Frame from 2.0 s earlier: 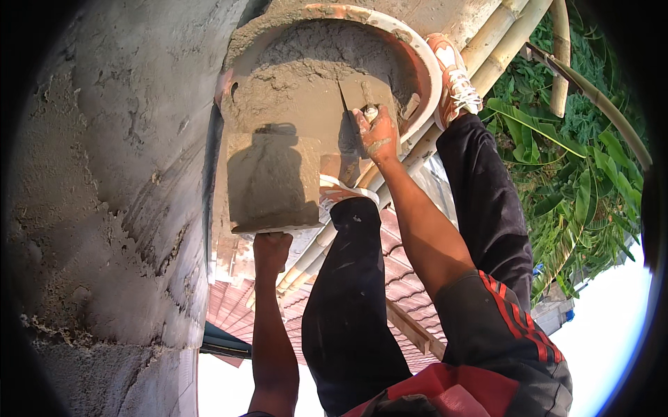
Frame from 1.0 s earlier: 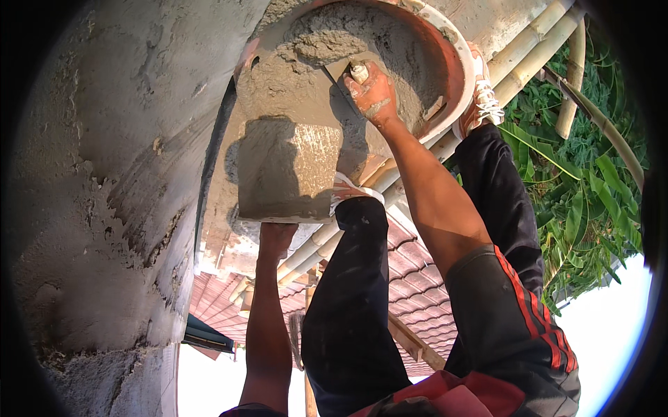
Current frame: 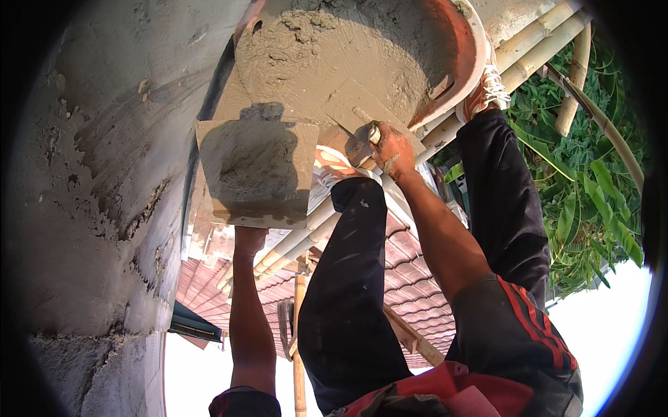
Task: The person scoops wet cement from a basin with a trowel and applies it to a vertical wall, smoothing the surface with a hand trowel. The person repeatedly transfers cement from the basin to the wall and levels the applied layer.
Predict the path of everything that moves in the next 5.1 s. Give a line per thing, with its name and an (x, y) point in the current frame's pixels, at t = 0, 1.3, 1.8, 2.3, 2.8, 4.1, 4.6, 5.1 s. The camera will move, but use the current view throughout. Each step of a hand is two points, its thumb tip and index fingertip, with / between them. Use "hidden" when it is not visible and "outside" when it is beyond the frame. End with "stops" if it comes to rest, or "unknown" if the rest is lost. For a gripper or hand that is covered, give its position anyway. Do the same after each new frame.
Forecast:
square plastering hawk: (258, 172) (275, 152) (312, 94) (285, 112) (329, 109) hidden hidden hidden
rectangular finishing trowel: (371, 121) (357, 49) (382, 109) (380, 51) (480, 111) hidden hidden hidden
left hand: (269, 223)/(269, 212) (277, 203)/(277, 191) (293, 149)/(294, 134) (282, 164)/(279, 149) (326, 179)/(323, 160) unknown
right hand: (369, 144)/(376, 124) (345, 58)/(361, 52) (373, 148)/(392, 119) (375, 66)/(388, 61) (439, 189)/(482, 141) unknown

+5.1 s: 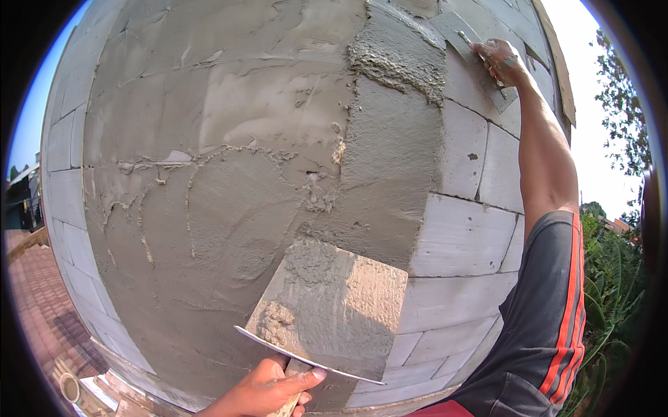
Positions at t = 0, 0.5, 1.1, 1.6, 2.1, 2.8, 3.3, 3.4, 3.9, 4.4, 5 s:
square plastering hawk: (327, 308) (332, 316) (331, 319) (326, 355) (312, 387) (272, 404) (288, 405) (290, 406) (263, 415) outside outside
rectangular finishing trowel: (475, 57) (410, 74) (471, 59) (442, 81) (380, 232) (319, 337) (370, 197) (393, 192) (320, 309) (240, 305) (408, 358)
left hand: (322, 372)/(311, 388) (328, 379)/(315, 392) (323, 386)/(310, 398) (302, 412)/(301, 409) outside outside outside outside outside outside outside
right hand: (470, 44)/(482, 55) (425, 85)/(441, 76) (457, 42)/(470, 45) (436, 69)/(453, 81) (384, 256)/(407, 249) (330, 347)/(337, 337) (379, 223)/(395, 212) (400, 212)/(417, 203) (309, 325)/(323, 323) (241, 331)/(248, 317) (411, 360)/(419, 363)

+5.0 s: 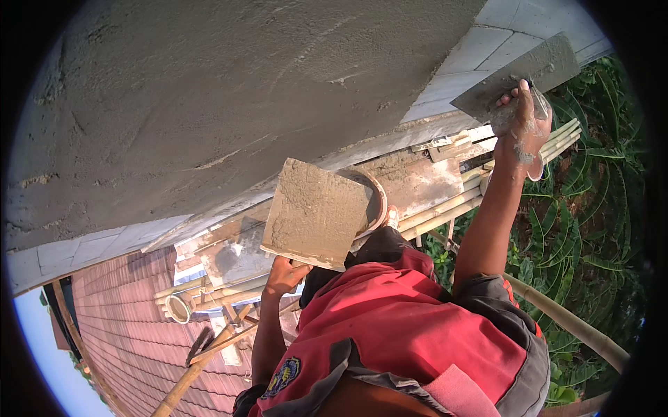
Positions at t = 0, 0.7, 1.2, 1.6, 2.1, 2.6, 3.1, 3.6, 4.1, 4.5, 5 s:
square plastering hawk: (315, 214) (350, 210) (357, 213) (355, 213) (347, 212) (345, 213) (344, 207) (418, 195) (428, 197) stops
rectangular finishing trowel: (516, 79) (419, 194) (419, 178) (395, 170) (392, 185) (358, 207) (376, 197) (443, 206) (437, 199) stops
left hand: (313, 264)/(311, 254) (347, 227)/(343, 228) (350, 235)/(345, 235) (347, 235)/(342, 234) (341, 232)/(337, 233) (336, 230)/(332, 228) (335, 232)/(329, 231) (409, 210)/(402, 208) (390, 223)/(389, 218) (325, 246)/(321, 245) (281, 243)/(279, 243)
right hand: (525, 85)/(529, 91) (415, 203)/(418, 204) (416, 169)/(418, 168) (392, 181)/(396, 175) (379, 205)/(388, 197) (354, 219)/(355, 219) (365, 213)/(371, 209) (435, 212)/(438, 217) (440, 213)/(439, 218) (429, 194)/(428, 196) (409, 251)/(411, 254)

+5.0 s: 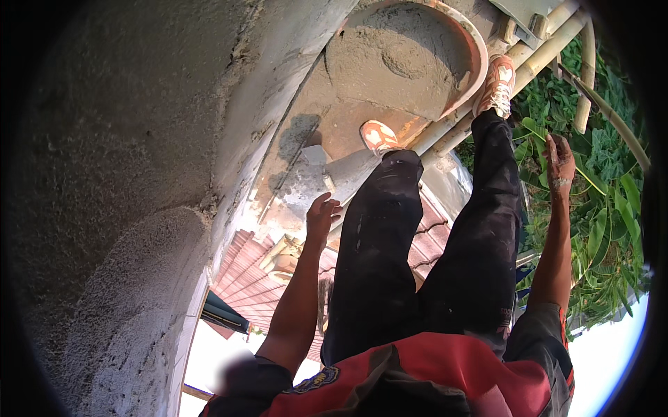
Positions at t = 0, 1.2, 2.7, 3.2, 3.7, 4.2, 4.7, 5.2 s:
small square-bladed mason's trowel: (316, 163) (316, 163) (527, 110) (488, 134) (396, 77) (367, 48) (332, 115) (358, 87)
broken orange cement basin: (405, 57) (405, 57) (405, 57) (427, 79) (419, 92) stops
long metal straightedge: outside outside (305, 100) (287, 116) (283, 135) (287, 149) (290, 147) (291, 142)
left hand: (332, 201)/(330, 194) (286, 262)/(284, 256) (268, 167)/(257, 162) (260, 177)/(252, 174) (263, 188)/(254, 180) (272, 211)/(262, 205) (278, 210)/(267, 204) (272, 206)/(263, 202)
right hand: (546, 134)/(547, 133) (434, 211)/(438, 209) (493, 92)/(499, 101) (467, 125)/(473, 132) (406, 100)/(419, 96) (390, 60)/(404, 56) (359, 123)/(370, 123) (384, 102)/(395, 103)

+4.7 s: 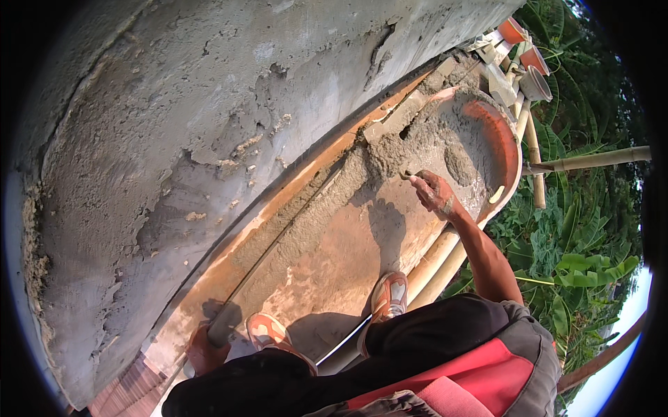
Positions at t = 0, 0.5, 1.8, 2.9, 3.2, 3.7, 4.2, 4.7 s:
small square-bladed mason's trowel: (388, 158) (427, 125) (309, 203) (230, 327) (223, 298) (410, 167) (236, 294) (418, 157)
long metal straightedge: (292, 219) (298, 210) (266, 254) (245, 280) (245, 280) (276, 236) (278, 233) (301, 210)
left hand: (226, 345)/(208, 327) (217, 334)/(203, 320) (222, 324)/(208, 306) (198, 285)/(222, 299) (194, 288)/(213, 295) (214, 298)/(218, 305) (211, 293)/(221, 309) (207, 329)/(204, 325)
right hand: (415, 177)/(420, 187) (442, 153)/(445, 164) (356, 230)/(361, 221) (301, 329)/(304, 312) (272, 321)/(286, 312) (436, 189)/(435, 200) (283, 316)/(296, 308) (429, 193)/(433, 187)

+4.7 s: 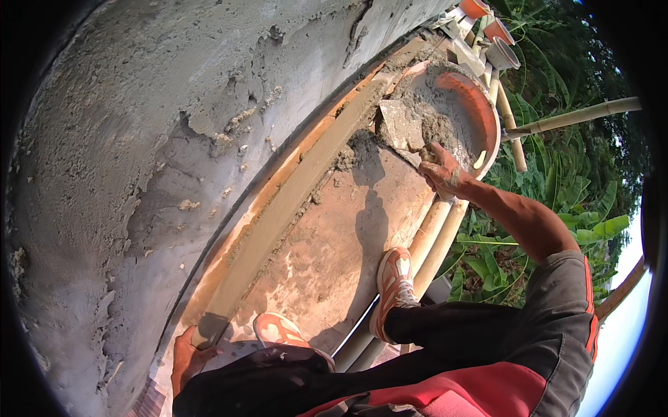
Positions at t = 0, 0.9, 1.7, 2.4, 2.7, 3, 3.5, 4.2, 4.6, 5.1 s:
small square-bladed mason's trowel: (403, 127) (357, 118) (408, 121) (413, 104) (344, 150) (340, 212) (371, 105) (321, 225) (386, 141) (399, 128)
long metal straightedge: (294, 193) (274, 235) (278, 217) (283, 229) (270, 242) (267, 238) (256, 237) (252, 239) (259, 230) (274, 221)
left hand: (214, 339)/(210, 335) outside outside outside outside outside outside outside/(155, 409) (162, 415)/(148, 412) (174, 415)/(161, 406)
right hand: (417, 162)/(420, 157) (401, 140)/(404, 125) (432, 150)/(434, 159) (429, 136)/(437, 130) (397, 181)/(398, 160) (392, 239)/(392, 218) (394, 137)/(401, 130) (383, 258)/(379, 238) (412, 185)/(414, 181) (362, 171)/(365, 169)

